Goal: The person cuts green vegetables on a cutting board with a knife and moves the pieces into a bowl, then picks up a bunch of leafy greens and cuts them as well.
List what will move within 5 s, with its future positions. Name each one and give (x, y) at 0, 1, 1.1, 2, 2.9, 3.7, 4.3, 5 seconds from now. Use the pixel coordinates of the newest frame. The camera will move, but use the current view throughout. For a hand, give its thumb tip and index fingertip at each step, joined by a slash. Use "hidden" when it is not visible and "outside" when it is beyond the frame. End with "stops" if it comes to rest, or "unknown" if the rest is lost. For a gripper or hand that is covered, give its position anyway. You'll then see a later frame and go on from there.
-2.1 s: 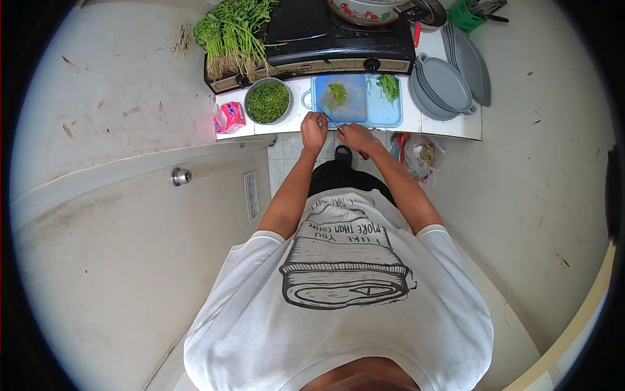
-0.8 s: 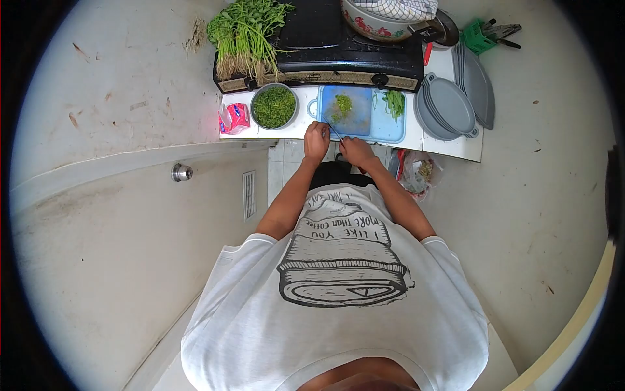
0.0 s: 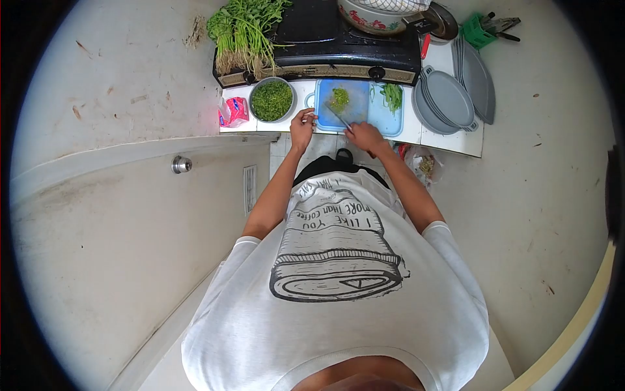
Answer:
kitchen knife: (343, 121) (364, 118) (364, 118) (342, 113) (343, 122) (354, 114) (385, 124) (415, 138)
left hand: (311, 116)/(314, 109) (331, 119)/(352, 106) (328, 118)/(349, 106) (309, 109)/(314, 95) (318, 102)/(328, 88) (326, 99)/(332, 88) (361, 91)/(372, 88) (375, 96)/(375, 96)
right hand: (345, 132)/(354, 133) (366, 127)/(380, 128) (370, 129)/(382, 130) (355, 117)/(362, 116) (342, 140)/(351, 144) (345, 124)/(349, 132) (380, 138)/(381, 148) (412, 153)/(409, 160)

